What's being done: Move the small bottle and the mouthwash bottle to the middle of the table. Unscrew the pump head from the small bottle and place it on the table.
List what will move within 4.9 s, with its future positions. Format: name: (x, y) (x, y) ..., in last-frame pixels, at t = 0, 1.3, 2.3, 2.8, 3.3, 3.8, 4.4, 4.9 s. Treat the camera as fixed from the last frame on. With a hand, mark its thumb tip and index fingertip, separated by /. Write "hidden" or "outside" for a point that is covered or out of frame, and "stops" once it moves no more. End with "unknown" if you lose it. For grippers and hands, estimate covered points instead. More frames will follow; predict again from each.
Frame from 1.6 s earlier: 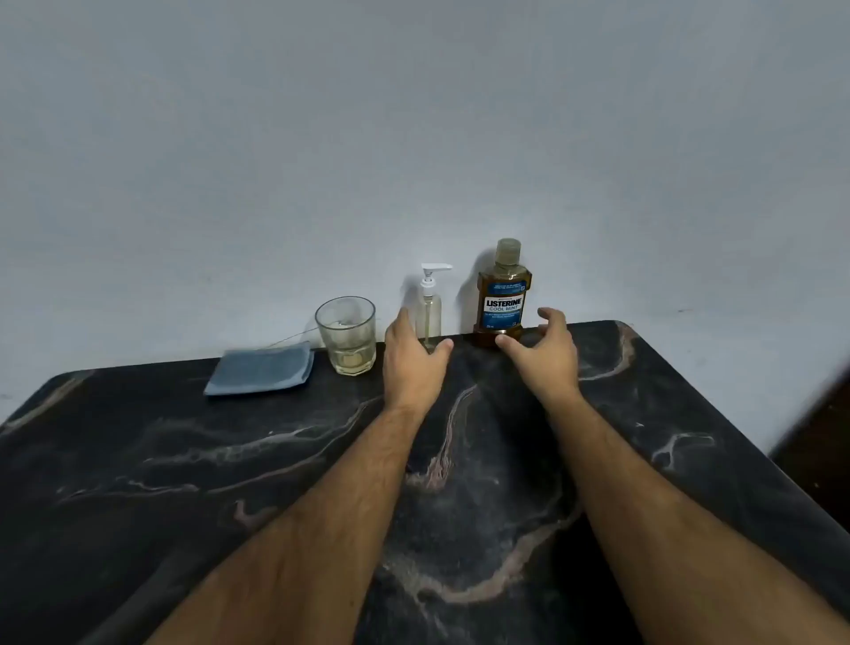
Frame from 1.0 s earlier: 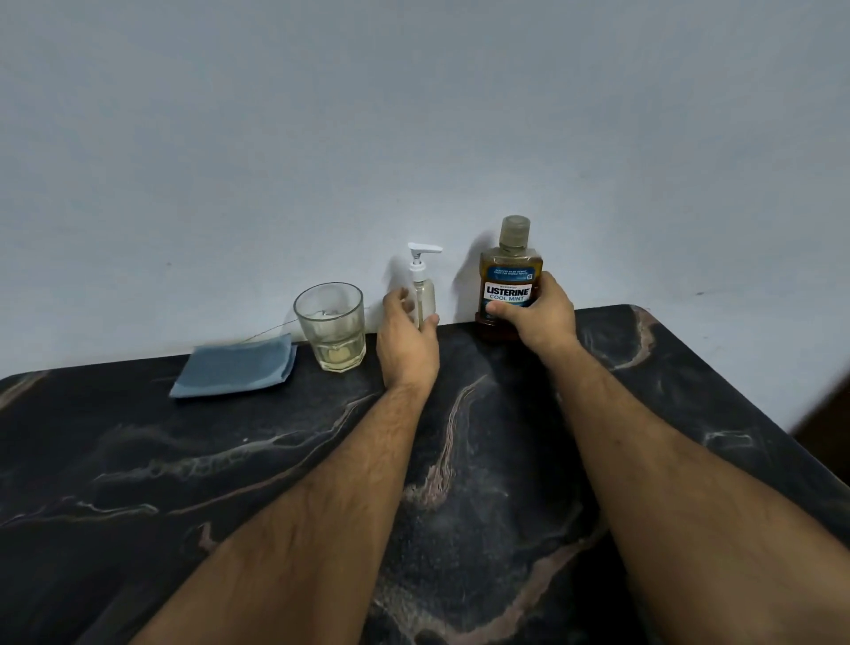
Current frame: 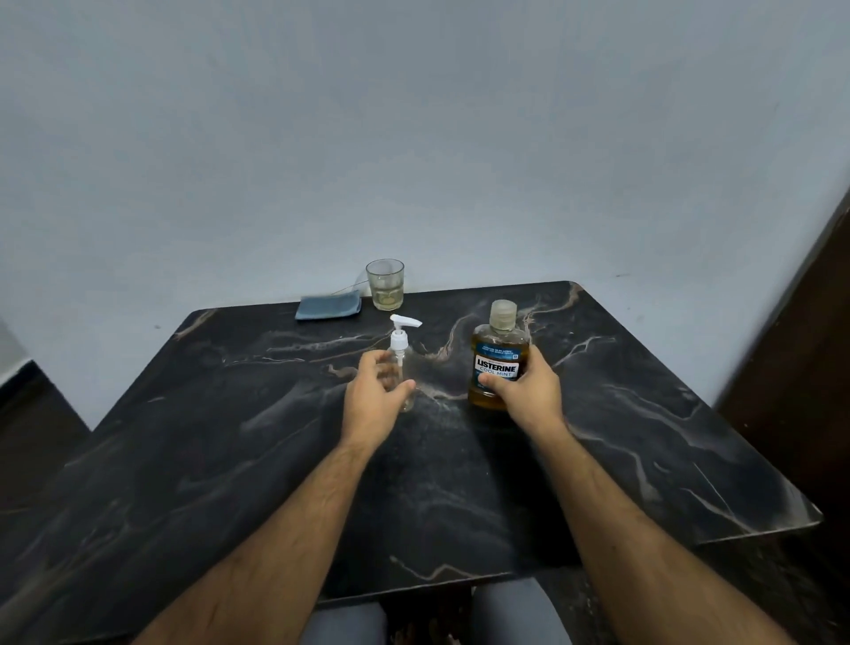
small clear bottle: (400, 380) (389, 397) stops
white pump head with tube: (400, 336) (389, 356) (388, 351) (386, 353) (387, 353) (388, 352) (373, 326) (336, 292)
left hand: (416, 382)/(392, 353) (381, 385)/(368, 362) (394, 361)/(392, 356) (405, 357)/(404, 350) (396, 369)/(387, 339) (383, 368)/(380, 340) (383, 337)/(373, 320) (347, 300)/(338, 290)
right hand: (479, 379)/(504, 354) (433, 406)/(440, 392) (382, 397)/(390, 375) (384, 401)/(389, 373) (375, 401)/(386, 379) (377, 400)/(390, 378) stops

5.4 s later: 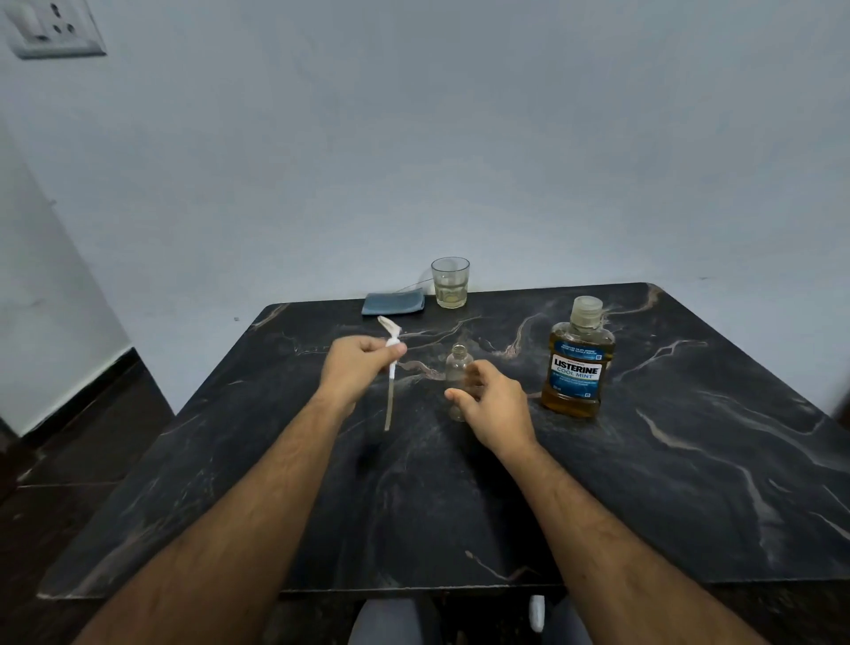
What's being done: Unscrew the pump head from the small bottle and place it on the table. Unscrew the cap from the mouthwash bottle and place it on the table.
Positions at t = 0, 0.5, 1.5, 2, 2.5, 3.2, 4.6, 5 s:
white pump head with tube: (393, 344) (399, 400) (414, 408) stops
left hand: (406, 348)/(400, 355) (413, 403)/(394, 414) (411, 380)/(409, 386) (507, 385)/(510, 379) (566, 324)/(548, 291) (602, 312)/(582, 290) (610, 306)/(585, 290) (592, 317)/(590, 299)
right hand: (448, 391)/(465, 367) (447, 391)/(466, 368) (446, 401)/(470, 369) (579, 374)/(591, 387) (564, 379)/(574, 354) (562, 378)/(574, 360) stops

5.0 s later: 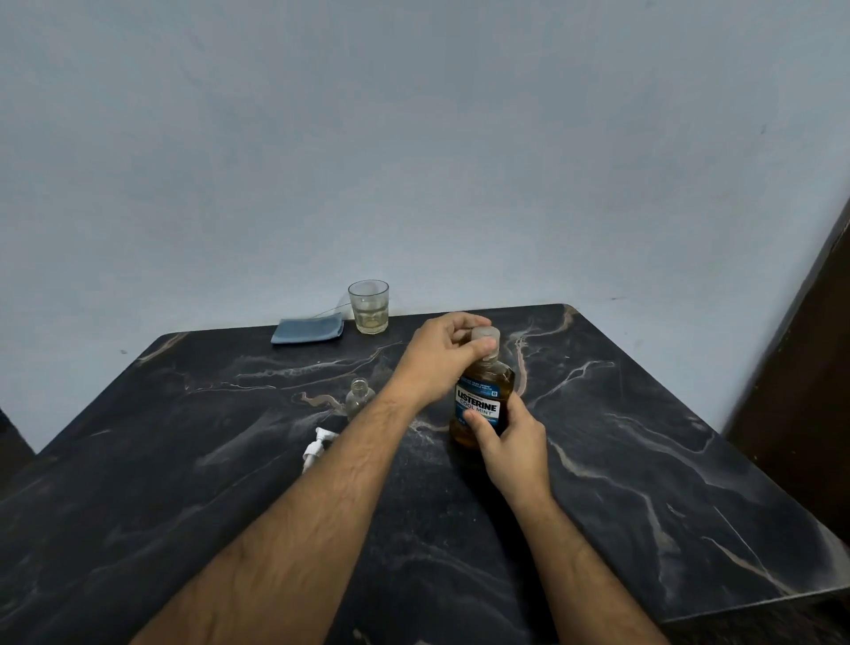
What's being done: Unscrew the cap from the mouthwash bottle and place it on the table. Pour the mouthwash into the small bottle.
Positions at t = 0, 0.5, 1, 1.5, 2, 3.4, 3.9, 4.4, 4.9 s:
small clear bottle: (360, 403) (360, 403) (360, 403) (360, 403) (360, 403) (362, 414) (401, 455) (389, 464) (384, 476)
Listerine mouthwash bottle: (479, 400) (481, 402) (486, 402) (509, 399) (514, 393) (505, 403) (493, 429) (505, 485) (504, 488)
translucent mouthwash cap: (485, 340) (487, 337) (487, 317) (443, 375) hidden (446, 409) stops
left hand: (495, 345)/(493, 326) (497, 341)/(494, 311) (503, 313)/(485, 295) (462, 370)/(443, 362) (450, 400)/(442, 371) (390, 422)/(362, 396) (415, 470)/(403, 424) (405, 485)/(405, 429) (399, 501)/(402, 437)
right hand: (468, 411)/(483, 392) (468, 413)/(484, 391) (470, 413)/(487, 386) (496, 406)/(512, 390) (501, 405)/(515, 396) (480, 408)/(507, 388) (473, 439)/(490, 406) (492, 512)/(498, 475) (492, 519)/(497, 483)

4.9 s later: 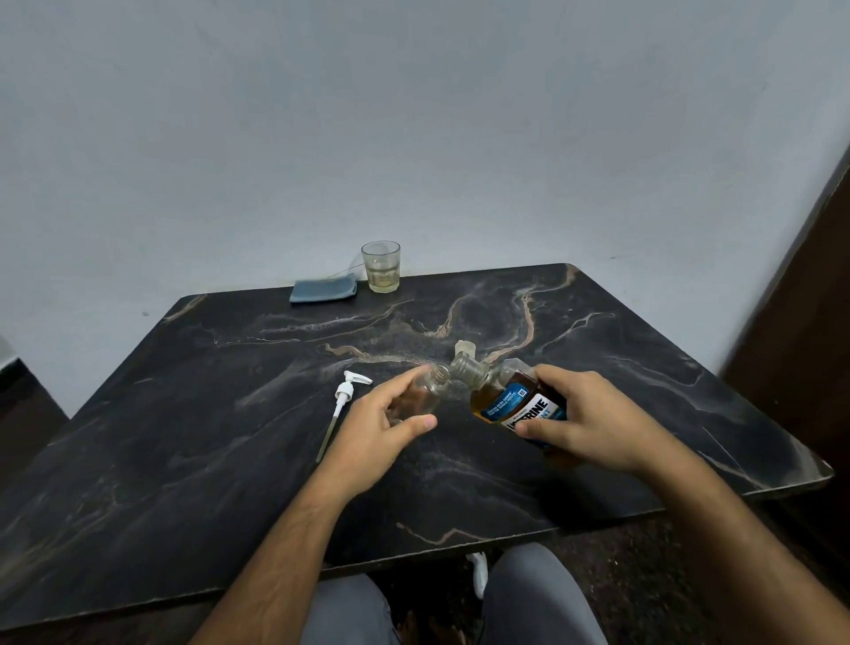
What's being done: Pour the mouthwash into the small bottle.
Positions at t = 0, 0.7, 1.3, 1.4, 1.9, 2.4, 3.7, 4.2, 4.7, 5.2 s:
Listerine mouthwash bottle: (522, 406) (526, 395) (525, 388) stops
right hand: (513, 429)/(516, 401) (518, 415)/(526, 391) (518, 411)/(525, 388) stops

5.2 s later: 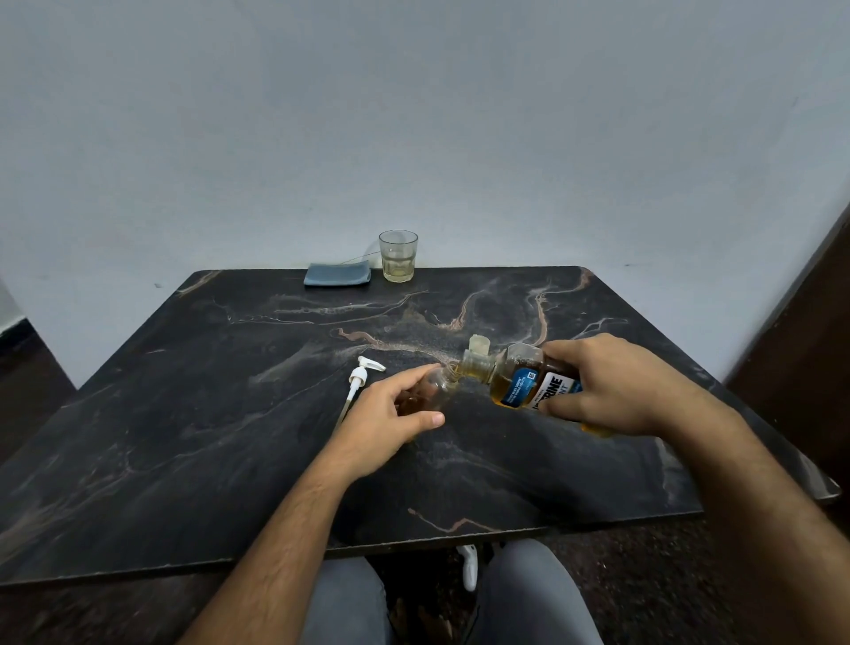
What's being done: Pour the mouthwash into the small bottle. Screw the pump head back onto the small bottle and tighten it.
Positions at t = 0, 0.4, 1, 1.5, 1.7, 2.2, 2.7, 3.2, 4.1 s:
small clear bottle: (425, 394) (428, 395) (437, 388) (435, 387) (433, 384) (431, 387) (430, 388) (430, 385) (431, 372)
white pump head with tube: (357, 376) (357, 376) (357, 376) (357, 376) (357, 376) (357, 376) (357, 376) (357, 376) (387, 260)
Listerine mouthwash bottle: (545, 383) (541, 382) (536, 374) (595, 366) stops
left hand: (441, 419)/(440, 363) (443, 416)/(448, 361) (451, 398)/(443, 357) (449, 396)/(433, 359) (448, 393)/(430, 357) (444, 396)/(429, 359) (447, 404)/(422, 355) (350, 356)/(342, 351) (404, 263)/(389, 254)
right hand: (535, 403)/(541, 382) (541, 403)/(540, 384) (522, 387)/(527, 354) (576, 361)/(604, 338) (583, 357)/(613, 336) (575, 369)/(604, 347) (541, 380)/(556, 376) (414, 402)/(428, 368) (414, 388)/(426, 361)

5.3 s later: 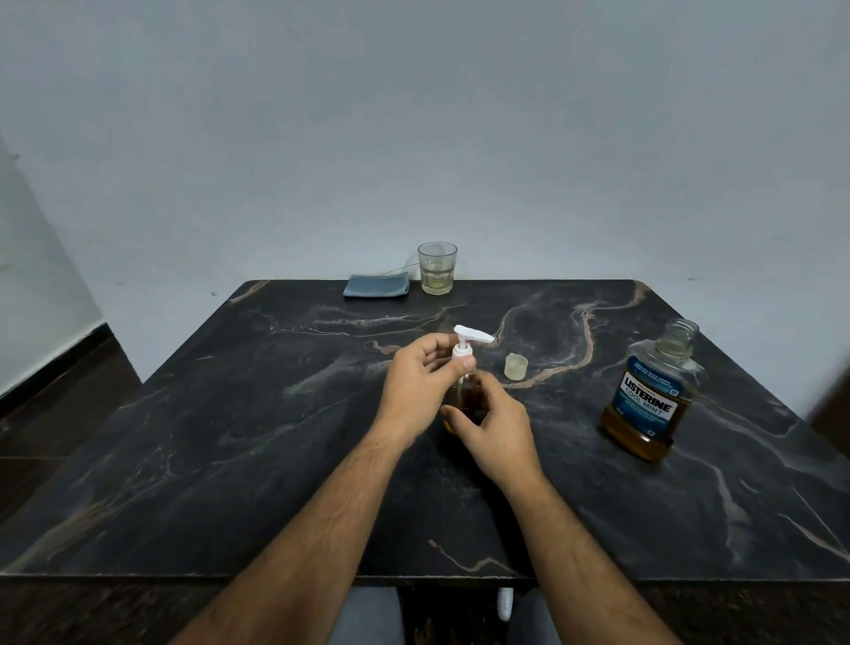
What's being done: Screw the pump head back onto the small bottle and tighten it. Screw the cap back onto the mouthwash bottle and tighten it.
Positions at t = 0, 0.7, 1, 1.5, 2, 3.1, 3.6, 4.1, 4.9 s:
small clear bottle: (464, 396) (468, 393) (466, 396) (464, 393) (465, 395) (455, 397) (443, 391) stops
white pump head with tube: (462, 350) (460, 346) (464, 352) (464, 348) (463, 349) (461, 347) (447, 346) stops
translucent mouthwash cap: (515, 366) (515, 366) (515, 366) (515, 366) (515, 366) (515, 366) (515, 366) (515, 366) (555, 366)
left hand: (470, 361)/(469, 340) (487, 347)/(463, 339) (459, 346)/(482, 339) (465, 354)/(468, 351) (481, 358)/(457, 354) (474, 358)/(470, 351) (419, 377)/(413, 357) (429, 403)/(436, 395) (500, 414)/(506, 403)
right hand: (443, 410)/(456, 375) (445, 409)/(452, 381) (444, 410)/(453, 380) (443, 410)/(454, 382) (443, 410)/(452, 381) (450, 414)/(454, 390) (429, 407)/(440, 382) (515, 379)/(535, 363) (544, 365)/(551, 362)

